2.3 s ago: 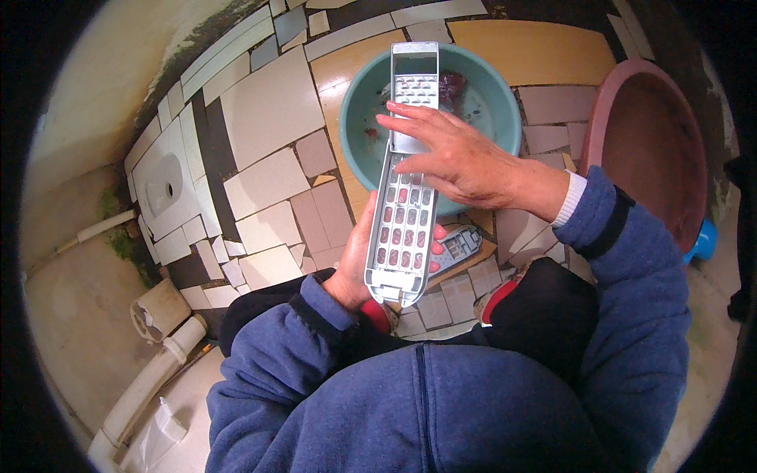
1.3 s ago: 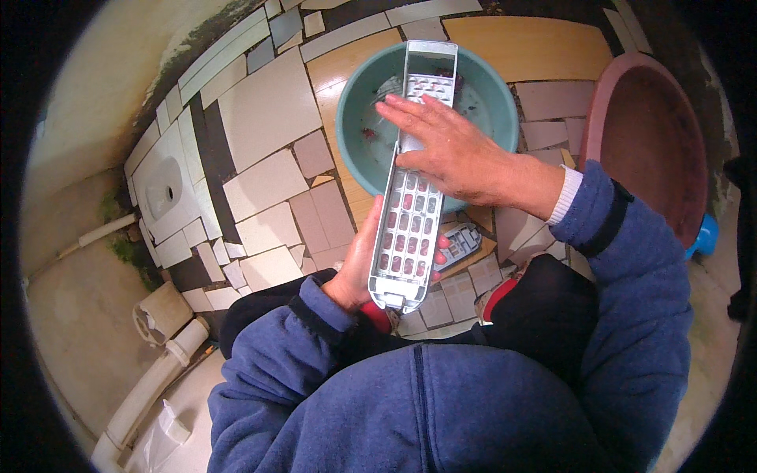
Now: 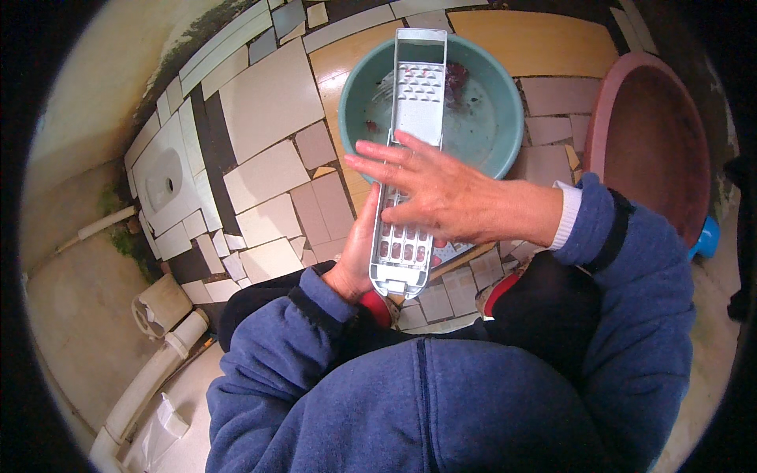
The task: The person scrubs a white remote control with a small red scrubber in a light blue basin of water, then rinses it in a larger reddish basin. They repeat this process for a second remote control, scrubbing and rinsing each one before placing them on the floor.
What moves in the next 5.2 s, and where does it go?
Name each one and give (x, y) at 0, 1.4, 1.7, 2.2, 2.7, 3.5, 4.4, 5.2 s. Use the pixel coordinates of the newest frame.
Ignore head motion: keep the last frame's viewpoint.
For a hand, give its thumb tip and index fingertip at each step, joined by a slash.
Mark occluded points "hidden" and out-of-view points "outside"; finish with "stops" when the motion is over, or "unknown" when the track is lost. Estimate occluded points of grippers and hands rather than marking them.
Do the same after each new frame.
white hinged plastic lint filter: (410, 171) (391, 168) (392, 168) (378, 159) (368, 154) (335, 147) (338, 147) (303, 150)
left hand: (368, 183)/(428, 192) (356, 181)/(414, 183) (360, 183)/(414, 188) (345, 180)/(397, 180) (336, 182)/(380, 170) (310, 191)/(361, 163) (310, 183)/(359, 158) (290, 196)/(326, 160)
right hand: (416, 221)/(397, 210) (449, 137)/(419, 144) (437, 160)/(419, 159) (432, 199)/(421, 204) (432, 203)/(415, 204) (424, 206)/(409, 204) (424, 222)/(415, 219) (404, 230)/(387, 222)

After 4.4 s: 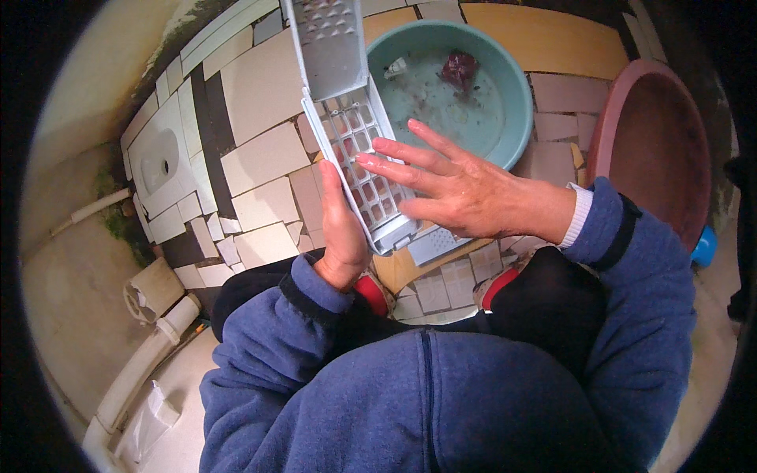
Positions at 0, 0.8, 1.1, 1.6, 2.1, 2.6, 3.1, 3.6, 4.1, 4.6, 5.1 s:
white hinged plastic lint filter: (347, 128) (310, 129) (311, 126) (329, 122) (430, 126) (456, 93) (704, 115) (639, 187) (643, 198) (642, 194) (676, 162)
left hand: (315, 164)/(367, 141) (294, 177)/(332, 142) (293, 175)/(331, 138) (301, 158)/(369, 133) (365, 149)/(416, 162) (378, 159)/(400, 160) (379, 156)/(399, 150) (416, 145)/(428, 151) (435, 141)/(443, 150) (428, 142)/(438, 150) (424, 141)/(436, 148)
right hand: (433, 211)/(424, 206) (412, 217)/(395, 209) (415, 213)/(396, 205) (439, 145)/(416, 137) (431, 117)/(416, 110) (459, 83)/(442, 80) (709, 123)/(704, 113) (645, 195)/(640, 191) (647, 200)/(642, 197) (639, 191)/(634, 191) (682, 164)/(688, 157)

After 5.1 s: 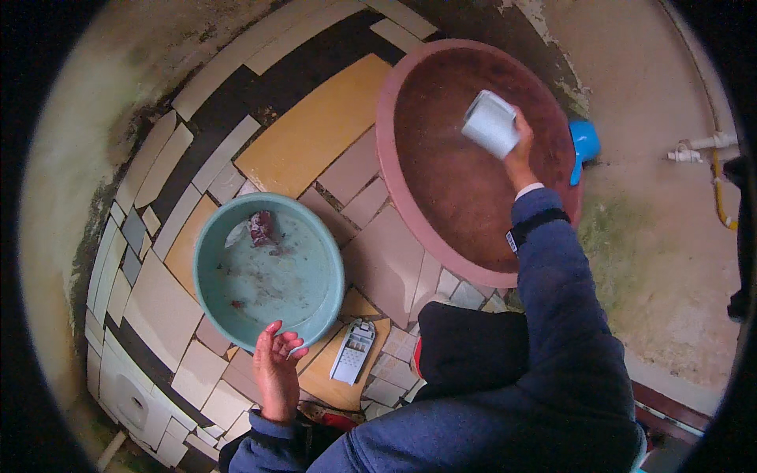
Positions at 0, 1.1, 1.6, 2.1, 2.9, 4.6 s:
white hinged plastic lint filter: (491, 124) (239, 330) (233, 345) (238, 348) (255, 349) (234, 363)
left hand: (262, 334)/(277, 324) (237, 357)/(247, 326) (234, 366)/(229, 346) (237, 368)/(234, 345) (245, 366)/(253, 344) (214, 368)/(216, 340)
right hand: (498, 119)/(499, 106) (280, 332)/(251, 343) (257, 313)/(229, 324) (227, 327)/(203, 305) (201, 273)/(212, 287) (234, 345)/(248, 340)

